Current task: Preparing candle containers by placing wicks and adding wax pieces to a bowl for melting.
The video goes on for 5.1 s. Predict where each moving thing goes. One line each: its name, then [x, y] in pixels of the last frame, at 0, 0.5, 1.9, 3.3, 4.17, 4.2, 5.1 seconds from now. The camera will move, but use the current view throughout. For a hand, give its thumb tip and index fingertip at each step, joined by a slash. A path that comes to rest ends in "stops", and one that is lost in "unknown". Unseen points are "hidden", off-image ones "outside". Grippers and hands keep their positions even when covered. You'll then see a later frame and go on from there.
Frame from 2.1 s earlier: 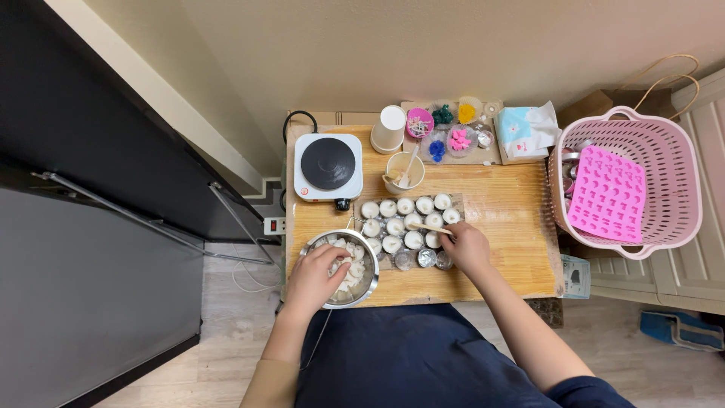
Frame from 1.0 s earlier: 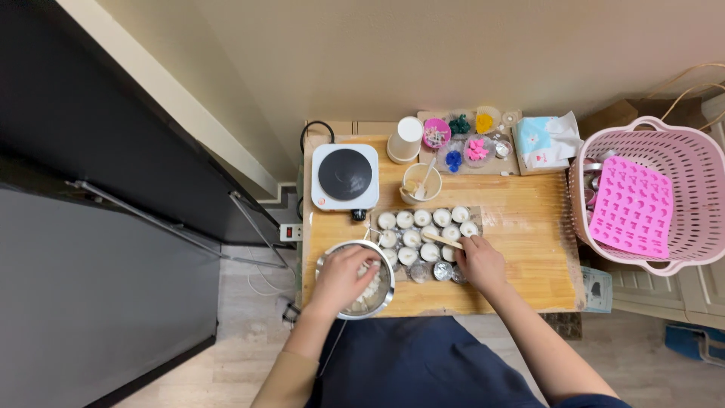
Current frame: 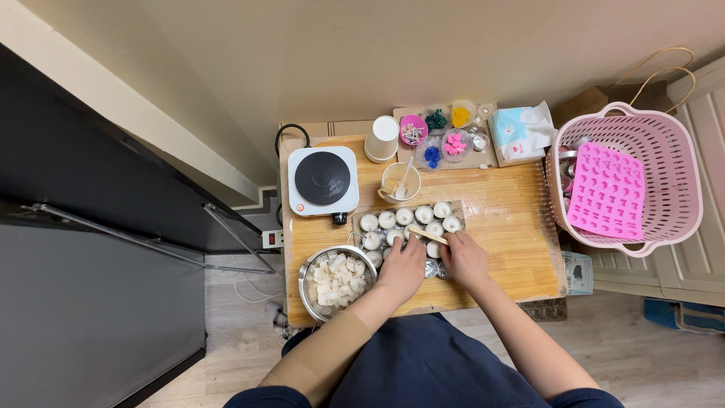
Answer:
wooden craft stick: [428, 235] [441, 233] [344, 273] [331, 301] [327, 303] [327, 303] [332, 296]
white tealight candle in metal cup: [434, 249] [437, 244] [319, 285] [325, 294] stops
left hand: [416, 267]/[421, 244] [405, 272]/[414, 244] [341, 283]/[329, 270] [338, 298]/[334, 286] [335, 295]/[335, 288] [334, 294]/[335, 288] [344, 292]/[336, 283]
right hand: [441, 245]/[445, 239] [446, 241]/[451, 234] [361, 276]/[356, 274] [341, 305]/[351, 308] [334, 307]/[342, 309] [334, 307]/[342, 309] [337, 299]/[339, 300]

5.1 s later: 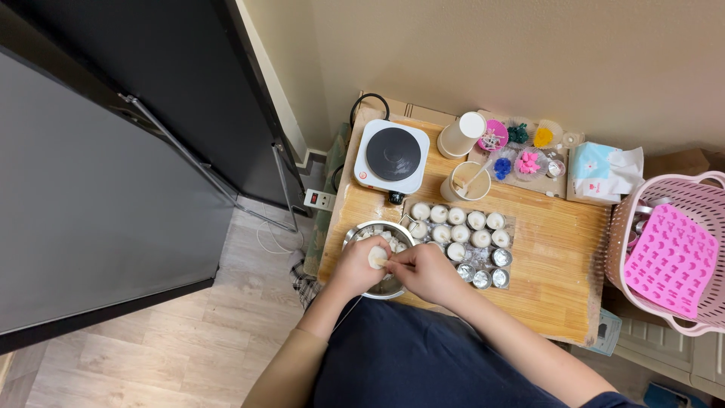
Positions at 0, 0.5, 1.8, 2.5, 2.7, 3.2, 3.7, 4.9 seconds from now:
left hand: [395, 264]/[389, 253] [394, 262]/[386, 250] [398, 265]/[389, 255] [397, 267]/[388, 255] [393, 268]/[390, 254] [393, 270]/[390, 254] [386, 269]/[385, 253] [375, 233]/[392, 245]
right hand: [391, 267]/[390, 269] [390, 266]/[390, 269] [392, 265]/[392, 273] [394, 265]/[392, 269] [398, 265]/[397, 265] [403, 266]/[409, 269] [406, 273]/[413, 276] [404, 264]/[414, 267]

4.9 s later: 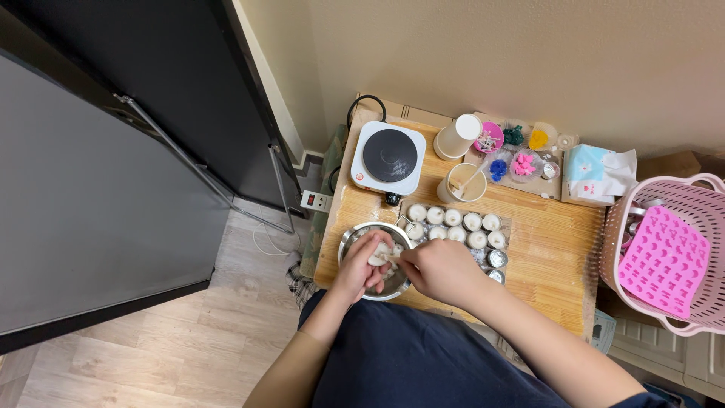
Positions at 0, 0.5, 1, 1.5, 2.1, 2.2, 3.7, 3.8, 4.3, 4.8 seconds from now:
left hand: [373, 235]/[390, 246] [371, 234]/[391, 249] [370, 236]/[387, 253] [374, 244]/[386, 253] [376, 244]/[388, 260] [376, 244]/[390, 258] [382, 237]/[393, 258] [380, 240]/[393, 258] [380, 248]/[392, 265] [379, 246]/[391, 261]
right hand: [402, 266]/[412, 268] [403, 264]/[414, 268] [398, 273]/[412, 277] [399, 279]/[408, 283] [399, 277]/[408, 284] [398, 277]/[409, 284] [404, 271]/[414, 279] [403, 271]/[412, 277] [395, 278]/[407, 283] [393, 275]/[399, 281]

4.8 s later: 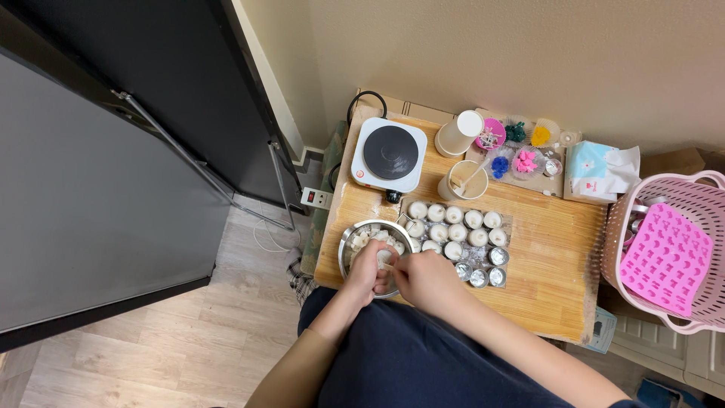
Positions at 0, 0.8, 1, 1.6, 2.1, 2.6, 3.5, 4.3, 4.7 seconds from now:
white tealight candle in metal cup: [384, 258] [381, 255] [379, 257] [368, 253] [368, 250] [358, 243] [376, 260] [379, 267] [373, 255]
left hand: [380, 243]/[393, 258] [372, 236]/[389, 252] [370, 244]/[385, 253] [376, 260]/[368, 243] [380, 257]/[365, 240] [341, 229]/[370, 236] [369, 237]/[389, 260] [381, 246]/[393, 264] [371, 234]/[385, 253]
right hand: [395, 273]/[401, 279] [397, 268]/[393, 274] [396, 268]/[390, 278] [402, 264]/[398, 268] [407, 269]/[405, 258] [409, 269]/[406, 261] [402, 277]/[396, 265] [399, 274]/[393, 274] [408, 270]/[398, 278]

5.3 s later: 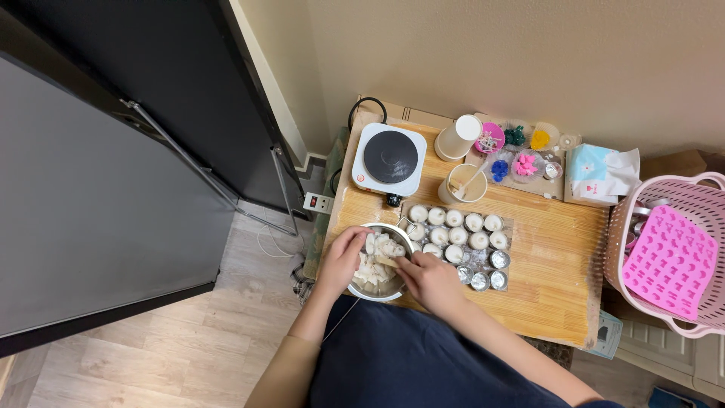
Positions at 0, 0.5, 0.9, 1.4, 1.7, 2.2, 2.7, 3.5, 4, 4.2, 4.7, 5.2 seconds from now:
wooden craft stick: [387, 262] [389, 269] [399, 250] [393, 257] [392, 256] [391, 266] [389, 268] [390, 271] [389, 271] [389, 271] [381, 264] [387, 264]
white tealight candle in metal cup: [368, 244] [363, 242] [360, 249] [372, 252] [377, 253] [380, 260] [377, 263] [379, 267] [379, 267] [378, 267] [376, 261] [366, 251]
left hand: [363, 235]/[373, 236] [355, 227]/[370, 239] [351, 226]/[371, 251] [362, 228]/[383, 253] [368, 233]/[386, 248] [375, 240]/[387, 260] [374, 244]/[387, 262] [376, 246]/[387, 266] [377, 246]/[386, 268] [377, 247]/[387, 268] [370, 240]/[388, 261] [362, 235]/[370, 244]
right hand: [399, 272]/[397, 262] [398, 277]/[389, 264] [412, 258]/[412, 255] [409, 264]/[408, 261] [402, 267]/[402, 273] [402, 268]/[403, 287] [399, 269]/[402, 283] [395, 270]/[400, 284] [395, 270]/[399, 284] [396, 270]/[400, 283] [389, 266]/[389, 282] [396, 263]/[392, 276]

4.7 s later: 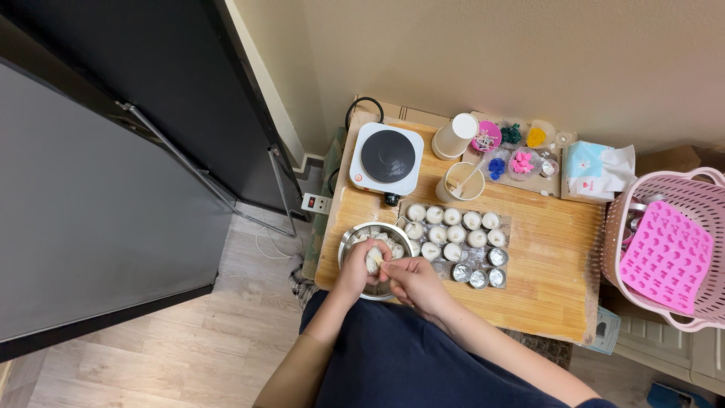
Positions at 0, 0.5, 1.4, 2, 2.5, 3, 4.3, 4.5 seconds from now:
wooden craft stick: [379, 263] [386, 263] [394, 257] [393, 262] [385, 272] stops
left hand: [368, 239]/[386, 260] [360, 234]/[368, 242] [372, 249]/[385, 236] [379, 258]/[383, 239] [368, 250]/[378, 250] [383, 250]/[387, 254] [369, 238]/[372, 240] [375, 244]/[375, 246]
right hand: [387, 264]/[388, 281] [394, 261]/[390, 275] [409, 268]/[406, 258] [405, 275]/[402, 264] [395, 283]/[392, 273] [394, 281]/[394, 278] [390, 282]/[387, 268] [390, 280]/[389, 273]

